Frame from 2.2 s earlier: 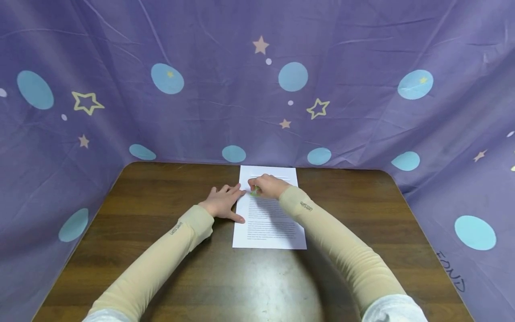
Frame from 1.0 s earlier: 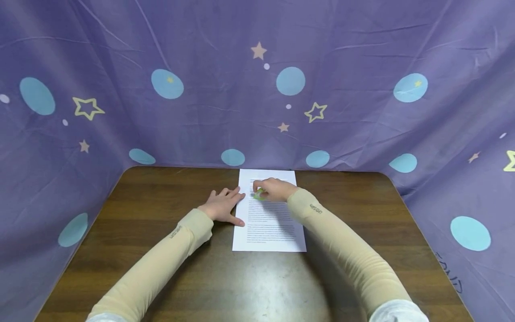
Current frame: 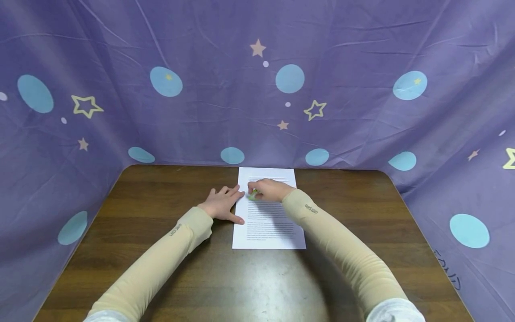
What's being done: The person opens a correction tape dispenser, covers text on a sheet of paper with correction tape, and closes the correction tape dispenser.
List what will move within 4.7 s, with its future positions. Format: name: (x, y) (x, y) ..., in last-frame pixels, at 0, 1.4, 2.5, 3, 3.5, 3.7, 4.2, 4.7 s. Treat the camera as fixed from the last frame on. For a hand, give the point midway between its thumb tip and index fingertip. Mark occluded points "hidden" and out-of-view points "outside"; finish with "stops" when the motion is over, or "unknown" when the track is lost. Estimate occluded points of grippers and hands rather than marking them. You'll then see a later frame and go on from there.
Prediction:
green correction tape dispenser: (253, 194) (254, 196) (263, 196) (267, 196) (273, 196) (274, 196) (278, 197) (282, 196)
right hand: (247, 197) (250, 197) (257, 197) (262, 198) (266, 198) (268, 197) (273, 198) (278, 198)

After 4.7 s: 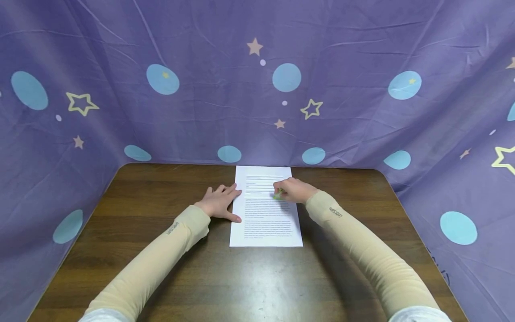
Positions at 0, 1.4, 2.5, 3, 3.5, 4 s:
green correction tape dispenser: (278, 194) (288, 195) (276, 194) (267, 194) (262, 195) (262, 195)
right hand: (275, 196) (284, 196) (270, 196) (261, 197) stops

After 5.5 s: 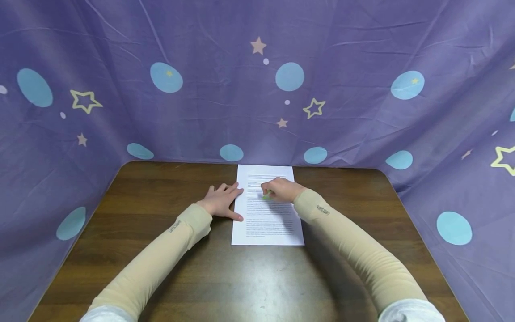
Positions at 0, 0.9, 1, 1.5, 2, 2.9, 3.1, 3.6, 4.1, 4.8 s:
green correction tape dispenser: (266, 195) (273, 195) (274, 195) (277, 196) (282, 196) (292, 195) (293, 195) (293, 195) (291, 194) (265, 196)
right hand: (263, 196) (270, 196) (270, 196) (274, 196) (278, 196) (289, 196) (290, 196) (289, 196) (287, 195) (260, 198)

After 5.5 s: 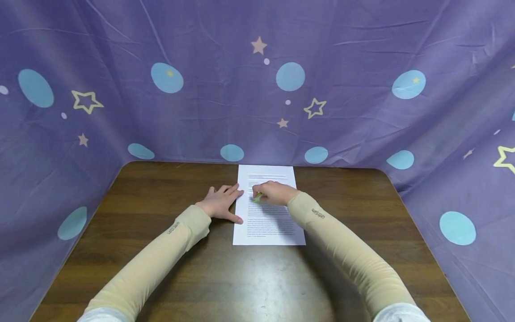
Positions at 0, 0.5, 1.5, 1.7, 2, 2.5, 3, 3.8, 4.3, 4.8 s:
green correction tape dispenser: (257, 198) (256, 198) (263, 199) (265, 198) (268, 198) (273, 198) (280, 199) (291, 199) (296, 199) (296, 199)
right hand: (252, 199) (252, 199) (259, 199) (262, 199) (264, 199) (270, 200) (276, 200) (287, 200) (292, 200) (292, 200)

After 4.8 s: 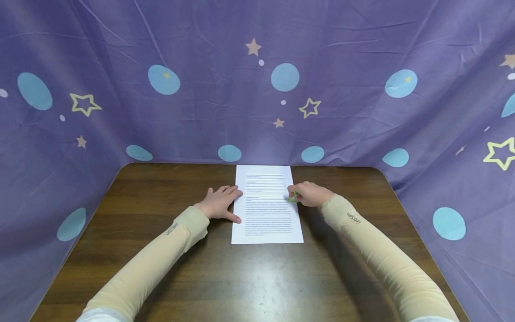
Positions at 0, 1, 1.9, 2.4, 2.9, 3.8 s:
green correction tape dispenser: (293, 198) (275, 199) (257, 201) (256, 201) (255, 202) (263, 201)
right hand: (289, 199) (270, 200) (252, 202) (252, 202) (252, 203) (259, 203)

